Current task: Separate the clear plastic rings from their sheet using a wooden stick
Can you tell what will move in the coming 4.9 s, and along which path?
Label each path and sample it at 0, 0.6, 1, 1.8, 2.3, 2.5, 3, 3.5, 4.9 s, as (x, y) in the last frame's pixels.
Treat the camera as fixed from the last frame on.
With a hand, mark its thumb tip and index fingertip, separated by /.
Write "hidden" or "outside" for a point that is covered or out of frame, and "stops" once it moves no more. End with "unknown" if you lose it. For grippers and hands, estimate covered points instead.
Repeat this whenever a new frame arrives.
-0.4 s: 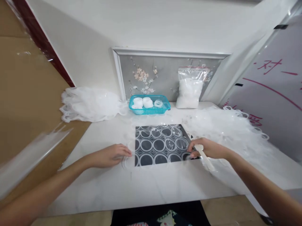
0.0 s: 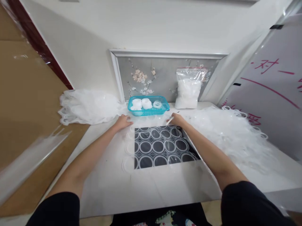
clear plastic ring sheet: (158, 142) (155, 127) (158, 139) (158, 139) (157, 139) (157, 139) (153, 143) (160, 138) (162, 137)
flat wooden stick: (170, 120) (181, 105) (182, 121) (152, 140) (153, 142) (153, 142) (152, 125) (150, 129) (161, 136)
left hand: (134, 122)/(132, 120) (131, 100)/(127, 102) (136, 126)/(134, 125) (132, 167)/(137, 161) (133, 167)/(138, 161) (133, 167)/(138, 160) (134, 170)/(138, 164) (141, 162)/(139, 149) (149, 159)/(147, 146)
right hand: (168, 120)/(171, 118) (176, 102)/(181, 102) (175, 121)/(180, 121) (139, 151)/(140, 153) (140, 153)/(141, 156) (140, 153)/(140, 156) (147, 127)/(144, 128) (139, 139)/(139, 141) (150, 142)/(147, 143)

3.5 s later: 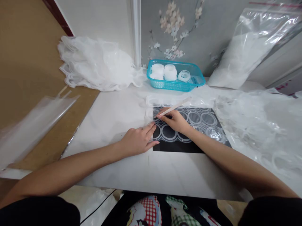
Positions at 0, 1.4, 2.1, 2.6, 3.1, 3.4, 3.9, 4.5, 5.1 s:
clear plastic ring sheet: (186, 119) (187, 117) (180, 118) (179, 118) (182, 118) (181, 116) (181, 116) (184, 113) (181, 113)
flat wooden stick: (175, 106) (188, 117) (200, 114) (201, 114) (238, 91) (215, 115) (213, 115) (239, 111) (216, 114)
left hand: (157, 142)/(154, 126) (167, 140)/(164, 125) (179, 137)/(177, 122) (178, 137)/(174, 123) (178, 138)/(174, 123) (191, 134)/(190, 121) (191, 136)/(188, 123) (206, 132)/(195, 122) (206, 140)/(200, 122)
right hand: (157, 116)/(156, 118) (170, 121)/(166, 122) (184, 117)/(180, 119) (184, 116)/(180, 119) (215, 95)/(207, 95) (199, 116)/(193, 117) (197, 116)/(192, 117) (218, 110)/(210, 112) (218, 109)/(211, 108)

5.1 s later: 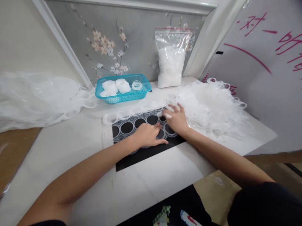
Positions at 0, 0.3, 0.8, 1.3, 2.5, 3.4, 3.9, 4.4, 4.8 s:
clear plastic ring sheet: (141, 124) (140, 128) (140, 129) (140, 129) (140, 132) stops
flat wooden stick: (168, 116) (194, 121) (192, 126) (203, 102) (173, 135) (162, 133) (153, 145) (218, 84) (150, 133)
left hand: (167, 141)/(160, 126) (172, 146)/(167, 131) (173, 155)/(169, 137) (178, 163)/(171, 139) (170, 171)/(159, 146) (150, 173)/(146, 153) (155, 181)/(148, 152) (142, 183)/(138, 160) (137, 182)/(134, 162)
right hand: (168, 110)/(163, 111) (175, 121)/(171, 125) (174, 132)/(170, 137) (187, 104)/(184, 106) (166, 129)/(161, 130) (148, 144)/(146, 146) (150, 133)/(145, 136) (195, 91)/(198, 91) (135, 148)/(134, 151)

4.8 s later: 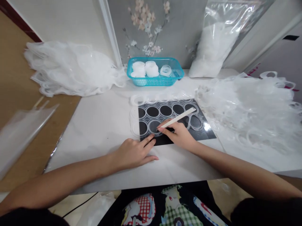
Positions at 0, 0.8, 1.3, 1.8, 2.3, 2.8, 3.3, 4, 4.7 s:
flat wooden stick: (177, 118) (177, 143) (276, 82) (209, 98) (210, 101) (179, 103) (152, 105) (154, 107) (173, 90)
left hand: (157, 158)/(153, 141) (160, 160)/(157, 141) (155, 156)/(155, 141) (133, 120)/(134, 116) (130, 124)/(134, 121) (134, 129)/(139, 121) (142, 138)/(139, 125) (143, 140)/(140, 126) (142, 139)/(140, 128)
right hand: (160, 128)/(157, 131) (160, 136)/(155, 137) (246, 88)/(250, 85) (193, 104)/(194, 107) (198, 107)/(197, 109) unknown

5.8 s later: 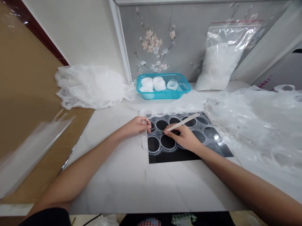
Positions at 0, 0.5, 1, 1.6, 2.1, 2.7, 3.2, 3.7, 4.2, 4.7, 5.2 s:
clear plastic ring sheet: (178, 132) (178, 129) (178, 130) (177, 129) (177, 129) (179, 130) (175, 130) (178, 129) (177, 130) (177, 129) (174, 126)
flat wooden stick: (182, 122) (182, 124) (180, 125) (183, 117) (181, 118) (167, 132) (191, 117) (193, 117) (186, 127) (204, 116) (226, 115)
thin clear plastic ring: (149, 126) (135, 115) (130, 105) (152, 125) (161, 137) (161, 138) hidden hidden hidden hidden hidden
left hand: (153, 127)/(151, 127) (132, 104)/(132, 109) (112, 90)/(138, 95) (166, 154)/(162, 110) (169, 173)/(167, 139) (167, 179)/(170, 142) (177, 170)/(181, 137) (178, 172)/(182, 139) (176, 174)/(181, 141) (186, 162)/(189, 133) (191, 163)/(194, 136)
right hand: (166, 131)/(165, 133) (165, 132)/(163, 134) (164, 132)/(163, 134) (166, 125)/(164, 125) (164, 127)/(163, 128) (168, 124)/(162, 124) (178, 123)/(177, 124) (178, 124)/(176, 125) (177, 128)/(172, 129) (194, 117)/(190, 118) (200, 115)/(194, 117)

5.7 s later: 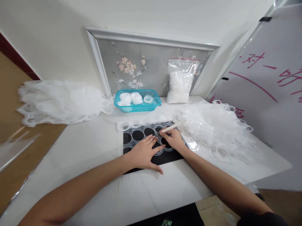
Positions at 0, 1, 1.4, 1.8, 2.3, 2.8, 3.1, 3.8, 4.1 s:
clear plastic ring sheet: (147, 136) (149, 135) (149, 135) (149, 134) (149, 133) (149, 134) (148, 135) (142, 149) (142, 149)
flat wooden stick: (172, 127) (189, 120) (184, 123) (185, 123) (183, 123) (174, 128) (203, 97) (166, 109) (164, 112)
thin clear plastic ring: hidden hidden hidden hidden hidden hidden hidden (143, 122) (143, 130)
left hand: (162, 174)/(164, 145) (172, 164)/(176, 136) (175, 162)/(175, 136) (175, 162)/(175, 137) (175, 162)/(175, 137) (174, 163)/(172, 139) (173, 160)/(178, 137) (145, 125)/(145, 114) (146, 132)/(148, 125)
right hand: (161, 132)/(159, 133) (176, 123)/(174, 125) (172, 128)/(170, 129) (172, 128)/(170, 129) (171, 128)/(169, 129) (171, 130)/(167, 132) (190, 102)/(188, 102) (153, 110)/(151, 112) (150, 118)/(148, 119)

